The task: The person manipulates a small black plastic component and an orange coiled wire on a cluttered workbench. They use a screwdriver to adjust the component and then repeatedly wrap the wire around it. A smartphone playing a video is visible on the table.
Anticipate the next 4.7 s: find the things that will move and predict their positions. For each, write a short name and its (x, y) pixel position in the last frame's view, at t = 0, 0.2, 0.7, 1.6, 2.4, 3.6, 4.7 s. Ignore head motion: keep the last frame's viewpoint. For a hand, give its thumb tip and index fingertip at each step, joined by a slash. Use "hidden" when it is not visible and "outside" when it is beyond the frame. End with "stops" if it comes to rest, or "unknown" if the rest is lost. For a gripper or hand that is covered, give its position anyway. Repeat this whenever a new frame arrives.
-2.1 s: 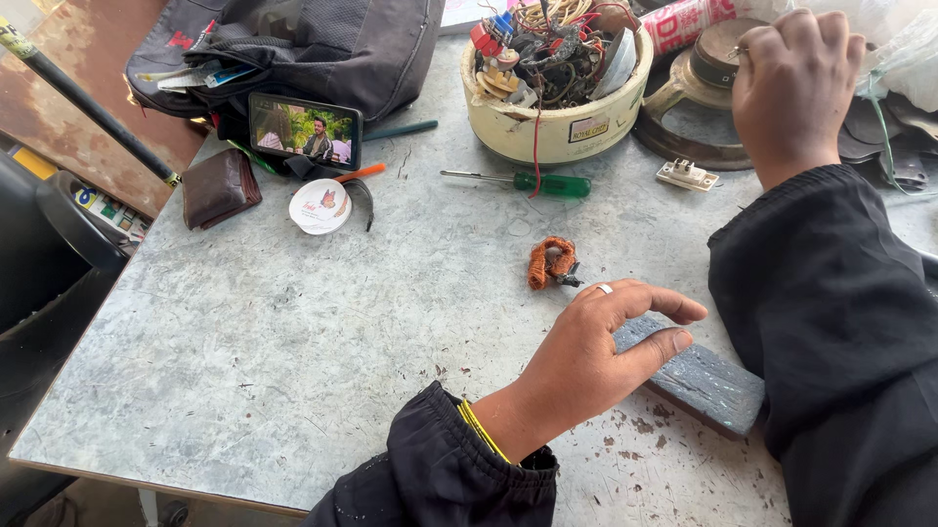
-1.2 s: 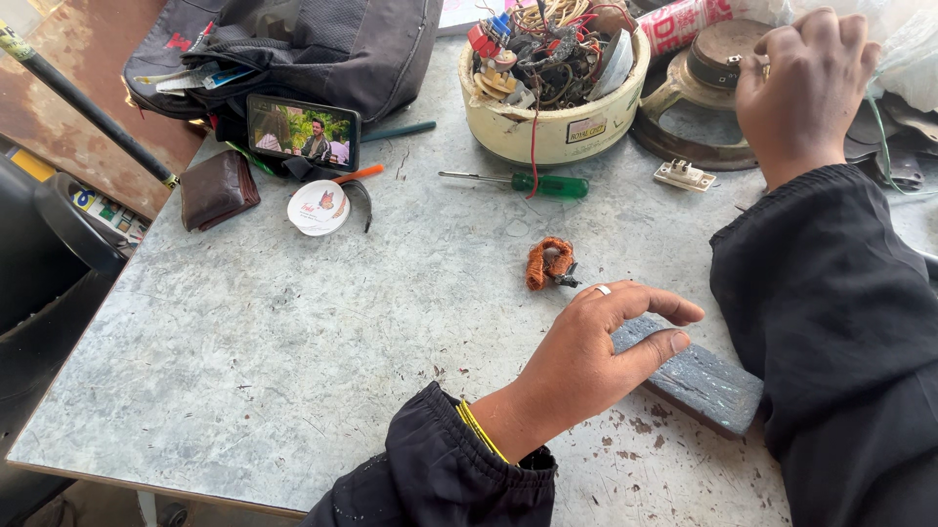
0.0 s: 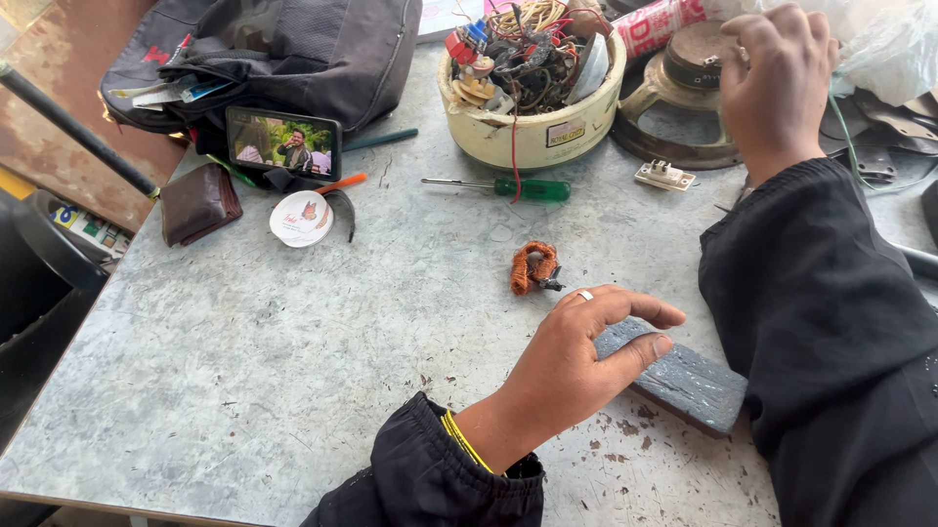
orange coiled wire with small black component: (535, 268) (535, 268) (535, 268) (535, 268) (535, 268) (532, 272) (630, 310)
grey rectangular stone block: (673, 376) (673, 376) (673, 376) (673, 376) (673, 376) (679, 334) (752, 373)
left hand: (670, 347)/(675, 325) (672, 348)/(677, 327) (674, 349)/(680, 327) (673, 350)/(678, 332) (673, 360)/(679, 337) (538, 288)/(537, 261) (622, 318)/(630, 281)
right hand: (742, 64)/(734, 50) (763, 57)/(744, 43) (713, 79)/(702, 72) (733, 77)/(727, 67) (589, 97)/(583, 94) (639, 314)/(633, 264) (619, 347)/(632, 249)

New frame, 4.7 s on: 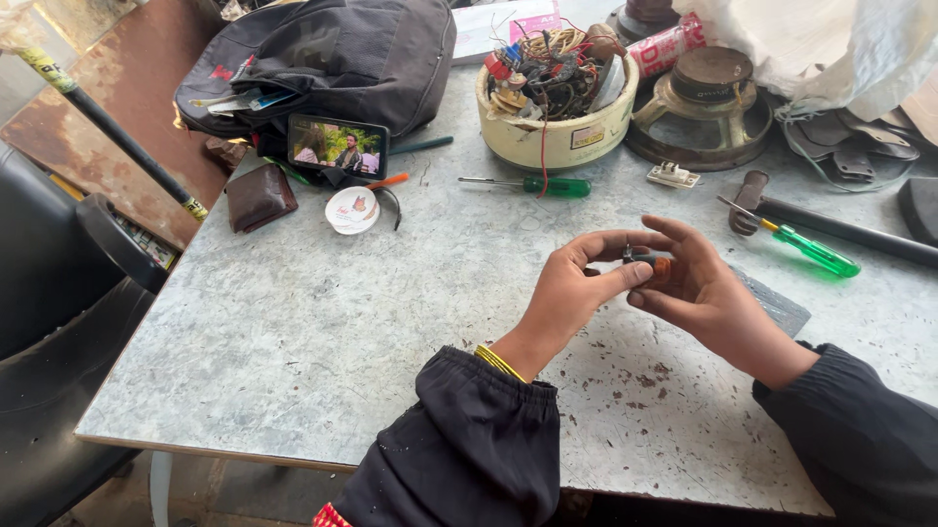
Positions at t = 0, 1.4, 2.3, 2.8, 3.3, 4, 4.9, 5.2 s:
orange coiled wire with small black component: (645, 265) (629, 279) (641, 280) (636, 277) (631, 284) (623, 257) stops
curved black plastic handle: (922, 212) (922, 212) (922, 212) (922, 212) (922, 212) (922, 212) outside outside
left hand: (639, 270)/(645, 242) (622, 244)/(610, 258) (633, 262)/(634, 244) (623, 256)/(631, 243) (630, 274)/(630, 264) (615, 246)/(617, 231) stops
right hand: (637, 297)/(644, 218) (646, 284)/(628, 261) (654, 279)/(656, 242) (655, 264)/(648, 250) (657, 271)/(654, 259) outside (913, 202)/(927, 196) (905, 204)/(906, 182)

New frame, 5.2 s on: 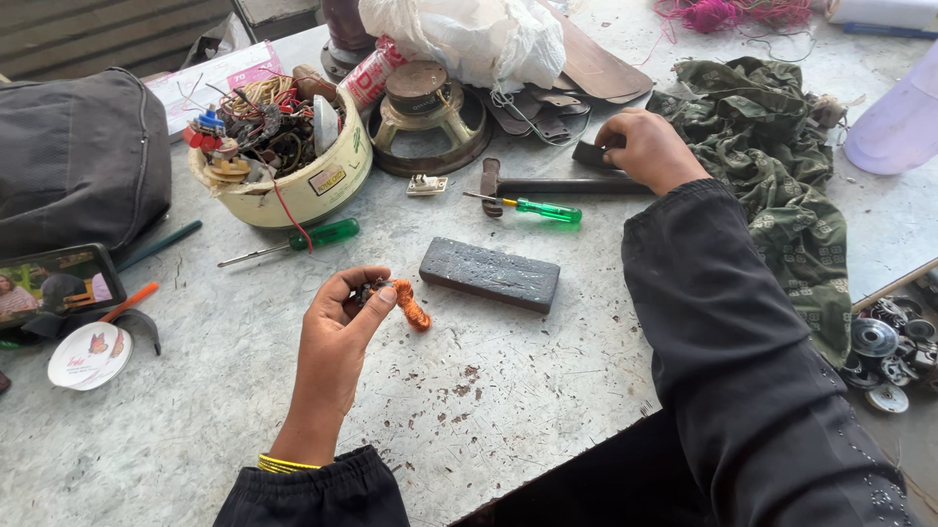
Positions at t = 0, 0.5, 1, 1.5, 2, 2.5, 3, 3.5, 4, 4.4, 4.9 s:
orange coiled wire with small black component: (399, 296) (395, 297) (394, 299) (390, 294) (386, 291) (398, 297) (410, 301) (419, 311) (411, 306) (414, 318) (416, 314)
grey rectangular stone block: (490, 274) (490, 274) (490, 274) (490, 274) (490, 274) (490, 274) (490, 274) (490, 274) (469, 278) (426, 321) (426, 308)
bright green screwdriver with yellow collar: (531, 206) (531, 206) (531, 206) (531, 206) (510, 198) (520, 206) (520, 206) (520, 206) (520, 206) (520, 206) (499, 203)
hammer with dark handle: (575, 186) (575, 186) (575, 186) (572, 191) (571, 207) stops
curved black plastic handle: (598, 158) (587, 185) stops
left hand: (388, 291)/(386, 273) (387, 293)/(386, 275) (384, 297)/(363, 268) (386, 293)/(380, 269) (387, 295)/(372, 251) (405, 305)/(368, 246) (404, 303)/(395, 265) (392, 295)/(395, 268) (387, 294)/(387, 262) (392, 295)/(401, 269) (391, 293)/(390, 260)
right hand: (606, 159)/(600, 141) (581, 128)/(577, 118) (570, 149)/(571, 151) (528, 206)/(535, 171) (497, 212)/(488, 168) (415, 327)/(395, 280) (425, 304)/(409, 277) (433, 315)/(400, 308) (466, 297)/(450, 235) (444, 313)/(417, 281) (482, 230)/(479, 216)

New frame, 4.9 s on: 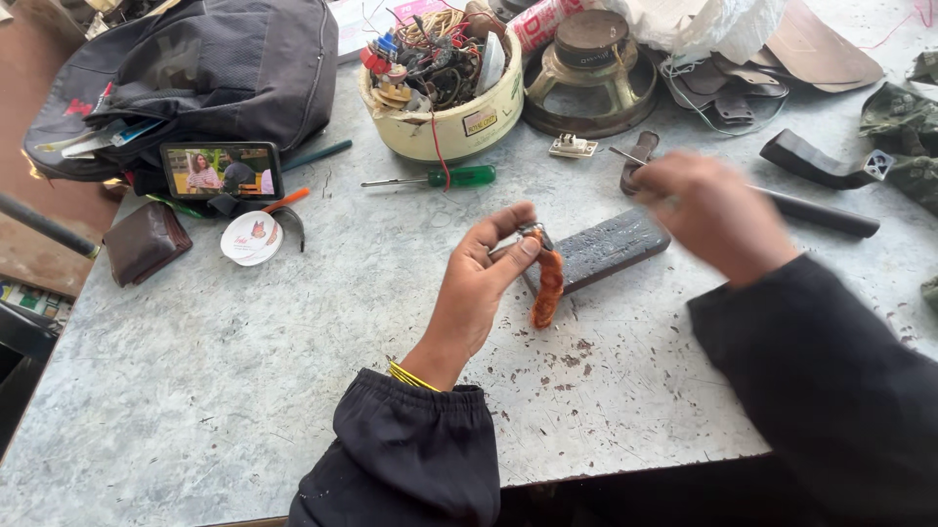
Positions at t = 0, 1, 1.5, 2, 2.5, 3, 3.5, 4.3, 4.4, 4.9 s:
orange coiled wire with small black component: (548, 271) (517, 238) (508, 237) (506, 237) (509, 234) (521, 229) (539, 247) (546, 251) (545, 255) (540, 248)
bright green screwdriver with yellow collar: (663, 176) (586, 237) (572, 239) (557, 242) (554, 248) (610, 195) (648, 206) stops
left hand: (531, 244)/(534, 211) (476, 217)/(473, 191) (481, 218)/(474, 193) (474, 221)/(464, 195) (485, 224)/(478, 196) (503, 228)/(493, 190) (544, 256)/(548, 223) (542, 256)/(548, 227) (539, 255)/(545, 227) (534, 257)/(541, 230)
right hand: (635, 201)/(633, 186) (600, 256)/(558, 217) (586, 263)/(545, 227) (577, 273)/(537, 228) (563, 276)/(536, 231) (603, 213)/(593, 173) (562, 267)/(548, 235) (573, 260)/(563, 247) (572, 264)/(559, 242) (557, 258)/(560, 252)

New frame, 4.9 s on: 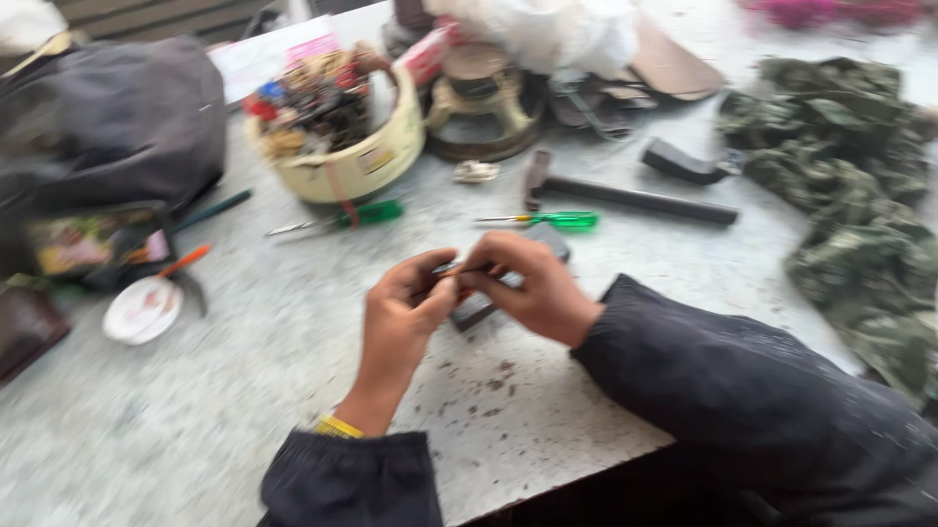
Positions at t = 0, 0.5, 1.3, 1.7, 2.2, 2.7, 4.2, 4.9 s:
curved black plastic handle: (686, 164) (686, 164) (642, 130) (448, 285) (473, 299) (434, 268) (383, 257) (386, 253)
left hand: (449, 283)/(453, 255) (436, 277)/(438, 252) (462, 301)/(474, 285) (472, 312)/(447, 252) (486, 318)/(481, 275) (451, 291)/(381, 217) (341, 255)/(387, 253) (415, 269)/(380, 221)
right hand: (470, 282)/(471, 275) (580, 156)/(579, 152) (664, 136)/(667, 124) (484, 280)/(473, 250) (497, 284)/(473, 236) (485, 317)/(477, 246) (477, 331)/(451, 288) (479, 314)/(459, 270)

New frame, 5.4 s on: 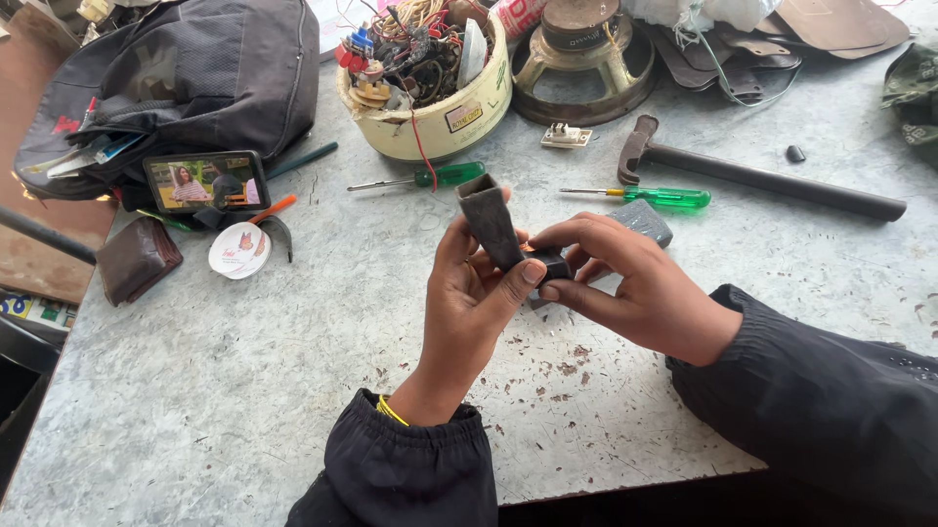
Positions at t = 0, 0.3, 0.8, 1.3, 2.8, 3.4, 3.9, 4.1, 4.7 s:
orange coiled wire with small black component: (528, 249) (528, 249) (513, 268) (486, 269) (511, 258) (516, 268) (540, 272) (547, 271) (522, 238)
curved black plastic handle: (506, 239) (648, 80) (709, 133) (717, 142) stops
left hand: (536, 268)/(502, 195) (516, 245)/(480, 185) (534, 275)/(531, 243) (506, 252)/(525, 260) (505, 248)/(513, 226) (514, 262)/(515, 229) (521, 258)/(511, 212) (536, 273)/(521, 223) (501, 242)/(500, 219)
right hand: (548, 299)/(535, 245) (676, 138)/(683, 103) (681, 172)/(684, 150) (553, 272)/(537, 216) (557, 259)/(538, 231) (547, 284)/(530, 211) (561, 246)/(548, 216) (563, 251)/(548, 223) (598, 228)/(578, 212)

